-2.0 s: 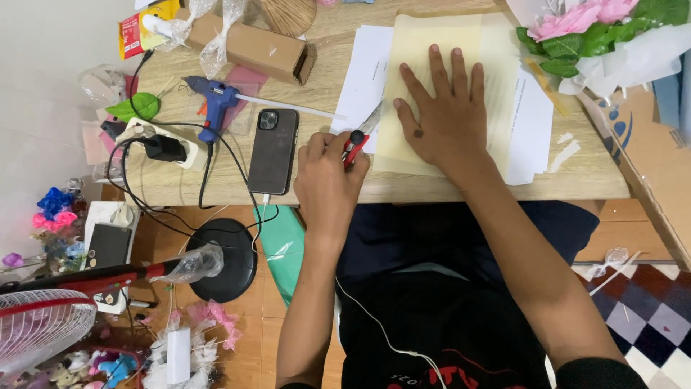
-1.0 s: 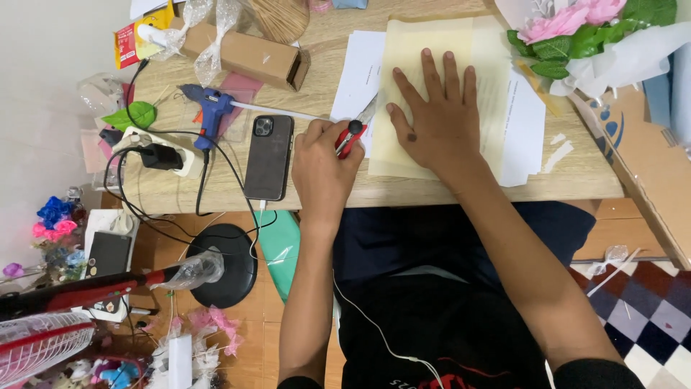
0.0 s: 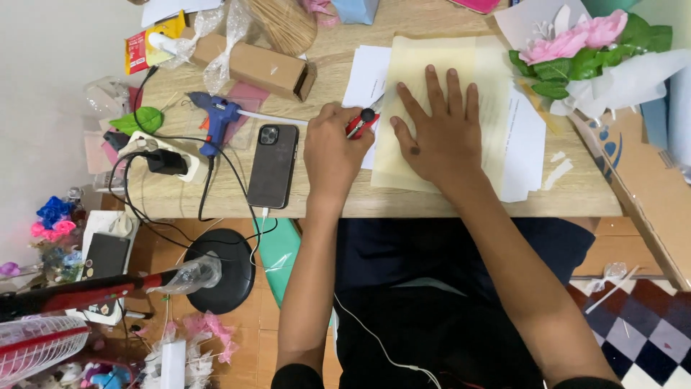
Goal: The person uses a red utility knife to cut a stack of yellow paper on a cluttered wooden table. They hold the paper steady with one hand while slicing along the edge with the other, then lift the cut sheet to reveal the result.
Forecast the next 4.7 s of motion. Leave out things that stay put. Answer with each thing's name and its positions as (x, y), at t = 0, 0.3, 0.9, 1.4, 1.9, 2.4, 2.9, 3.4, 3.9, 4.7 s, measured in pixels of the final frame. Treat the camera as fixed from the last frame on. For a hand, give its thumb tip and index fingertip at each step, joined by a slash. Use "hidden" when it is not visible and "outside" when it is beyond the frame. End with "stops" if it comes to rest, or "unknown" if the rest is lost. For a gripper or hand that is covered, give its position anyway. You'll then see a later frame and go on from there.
red utility knife: (365, 119) (359, 120) (370, 109) (366, 105) (368, 103) (369, 104) (372, 102) (366, 93) (364, 88) (376, 66)
left hand: (365, 131)/(361, 112) (358, 130)/(354, 114) (369, 120)/(366, 102) (362, 118)/(363, 97) (366, 117)/(362, 97) (366, 118)/(362, 96) (367, 107)/(364, 85) (362, 98)/(357, 78) (362, 93)/(357, 74) (377, 75)/(368, 54)
right hand: (394, 120)/(402, 84) (395, 120)/(403, 84) (394, 121)/(402, 84) (395, 120)/(402, 83) (430, 115)/(410, 94) (415, 54)/(405, 25) (401, 57)/(397, 24) stops

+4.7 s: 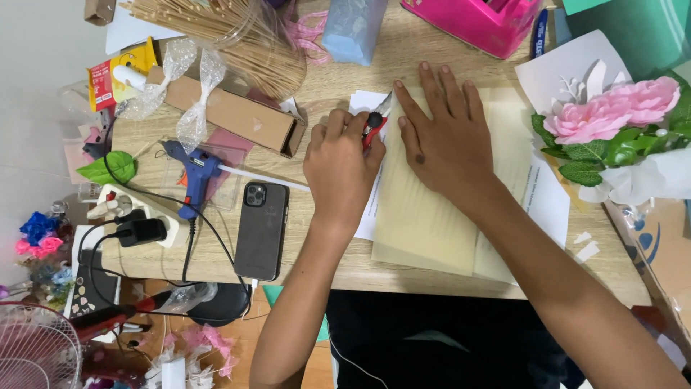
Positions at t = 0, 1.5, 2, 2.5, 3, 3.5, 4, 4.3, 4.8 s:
red utility knife: (374, 123) (334, 142) (334, 142) (343, 117) (365, 155) (401, 223) (420, 255) (419, 256) (447, 271)
left hand: (375, 138)/(364, 114) (433, 233)/(417, 193) (430, 231)/(411, 188) (360, 157)/(350, 143) (373, 160)/(370, 114) (428, 259)/(391, 226) (429, 268)/(425, 254) (427, 269)/(423, 255) (452, 292)/(448, 271)
right hand: (402, 121)/(397, 82) (460, 225)/(454, 195) (404, 143)/(394, 119) (397, 139)/(396, 105) (375, 155)/(403, 95) (369, 170)/(401, 101) (369, 174)/(401, 105) (384, 185)/(409, 127) (430, 232)/(409, 125)

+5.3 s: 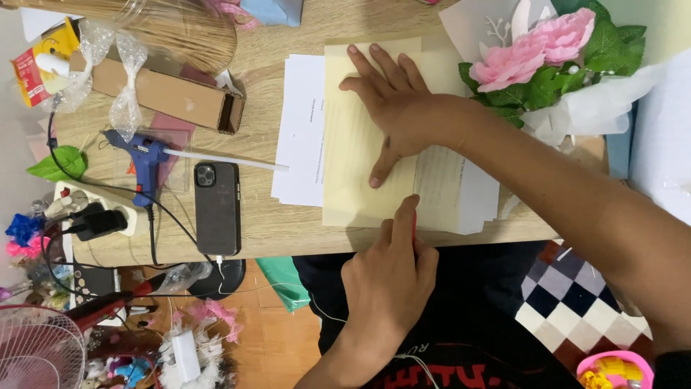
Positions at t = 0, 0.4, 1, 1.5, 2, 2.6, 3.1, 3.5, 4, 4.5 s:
red utility knife: (415, 219) (418, 219) (420, 210) (413, 208) (413, 211) (415, 218) (415, 224) (415, 228) (363, 236) (362, 221)
left hand: (415, 244)/(409, 198) (420, 240)/(414, 196) (420, 232)/(414, 185) (427, 229)/(417, 181) (428, 233)/(416, 185) (427, 243)/(417, 195) (428, 254)/(418, 207) (423, 259)/(415, 213) (360, 246)/(360, 226) (356, 224)/(346, 196)
right hand: (372, 192)/(346, 90) (372, 193)/(346, 92) (373, 192)/(346, 92) (373, 194)/(346, 92) (374, 193)/(345, 91) (374, 192)/(346, 89) (375, 192)/(344, 86) (374, 192)/(344, 85) (371, 191)/(345, 87) (415, 175)/(416, 141)

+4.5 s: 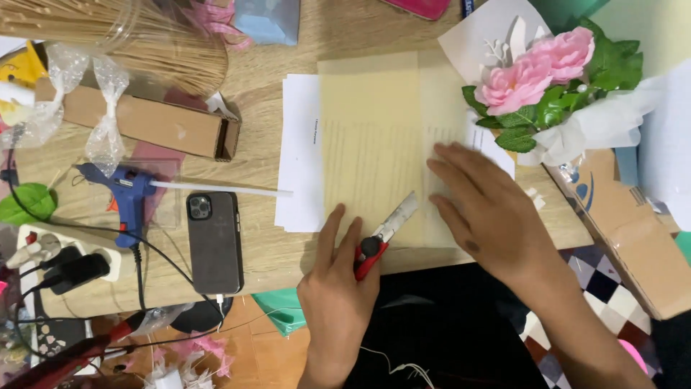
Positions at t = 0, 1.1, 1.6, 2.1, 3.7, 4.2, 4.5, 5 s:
red utility knife: (374, 246) (349, 252) (355, 278) (284, 284) (299, 192) (323, 213) (305, 203) (295, 199)
pale yellow paper sheet: (432, 153) (393, 173) (383, 185) (383, 185) (383, 185) (383, 185) (392, 220) (405, 199)
pale yellow paper sheet: (371, 149) (348, 129) (345, 131) (426, 71) hidden outside outside outside
left hand: (370, 252)/(359, 224) (349, 252)/(335, 262) (347, 272)/(336, 295) (310, 268)/(308, 301) (330, 215)/(312, 212) (334, 231)/(311, 197) (296, 225)/(295, 197) (306, 217)/(281, 224)
right hand: (434, 198)/(432, 164) (349, 88)/(340, 58) (330, 87)/(332, 60) (447, 86)/outside unknown

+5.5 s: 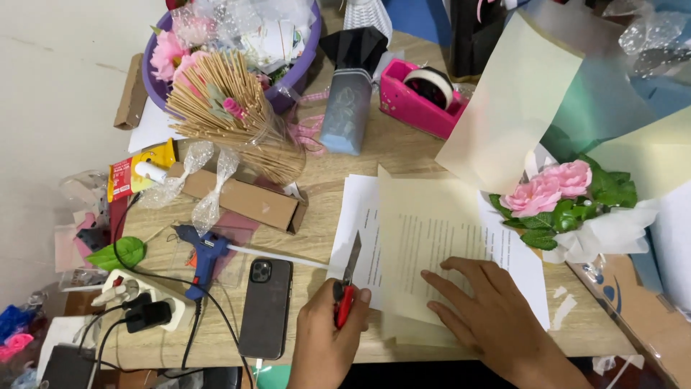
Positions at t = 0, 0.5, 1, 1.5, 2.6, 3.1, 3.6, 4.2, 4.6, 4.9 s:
red utility knife: (345, 290) (365, 314) (355, 303) (373, 277) (388, 289) stops
pale yellow paper sheet: (434, 259) (424, 251) (429, 247) (451, 255) (441, 251) stops
pale yellow paper sheet: (507, 106) (507, 106) (507, 106) (507, 106) (507, 106) (507, 106) (509, 124) (510, 136) (514, 132) (520, 125)
left hand: (364, 289)/(349, 318) (383, 312)/(378, 303) (374, 308)/(379, 299) (378, 295)/(349, 255) (265, 271)/(264, 258) (236, 283)/(226, 263) (234, 281)/(227, 250) (232, 285)/(233, 273) (436, 152)/(425, 140) (476, 92)/(475, 77)
right hand: (433, 301)/(425, 273) (391, 312)/(381, 273) (431, 296)/(420, 254) (409, 296)/(395, 257) (406, 294)/(393, 252) (470, 298)/(457, 278) unknown

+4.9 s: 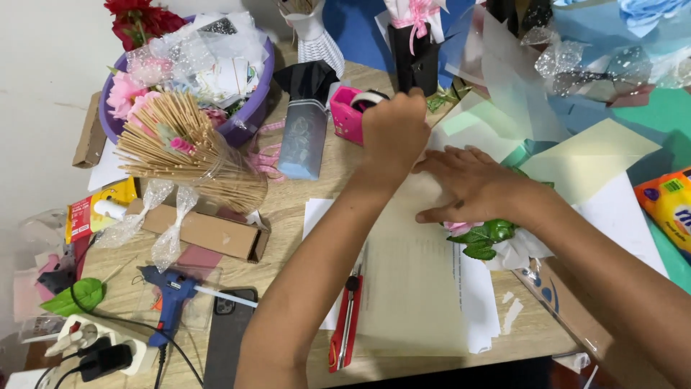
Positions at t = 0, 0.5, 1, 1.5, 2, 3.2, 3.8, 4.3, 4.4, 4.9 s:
pale yellow paper sheet: (464, 140) (455, 139) (429, 149) stops
blue hot glue gun: (173, 294) (173, 294) (173, 294) (173, 294) (165, 293) (166, 277) (158, 278) (162, 281) (149, 288) (167, 285)
clear plastic tray: (181, 298) (181, 298) (181, 298) (181, 298) (175, 296) (161, 297) (150, 294) (154, 299) (166, 282) (197, 241)
long brown cardboard box: (201, 229) (201, 229) (201, 229) (168, 245) (162, 237) (42, 305) stops
left hand: (414, 115)/(411, 102) (420, 94)/(410, 85) (294, 271)/(293, 266) (178, 363)/(175, 354) (201, 339)/(194, 330) (165, 325)/(138, 318) (148, 327)/(133, 320) (148, 317)/(124, 309) (126, 328)/(110, 313) (153, 319)/(128, 308)
right hand: (408, 222)/(416, 172) (416, 193)/(417, 175) (400, 301)/(398, 290) (222, 282)/(208, 265) (202, 283)/(196, 273) (171, 272)/(177, 259) (173, 264)/(168, 253) (176, 287)/(166, 267) (183, 283)/(168, 265) (232, 240)/(230, 228)

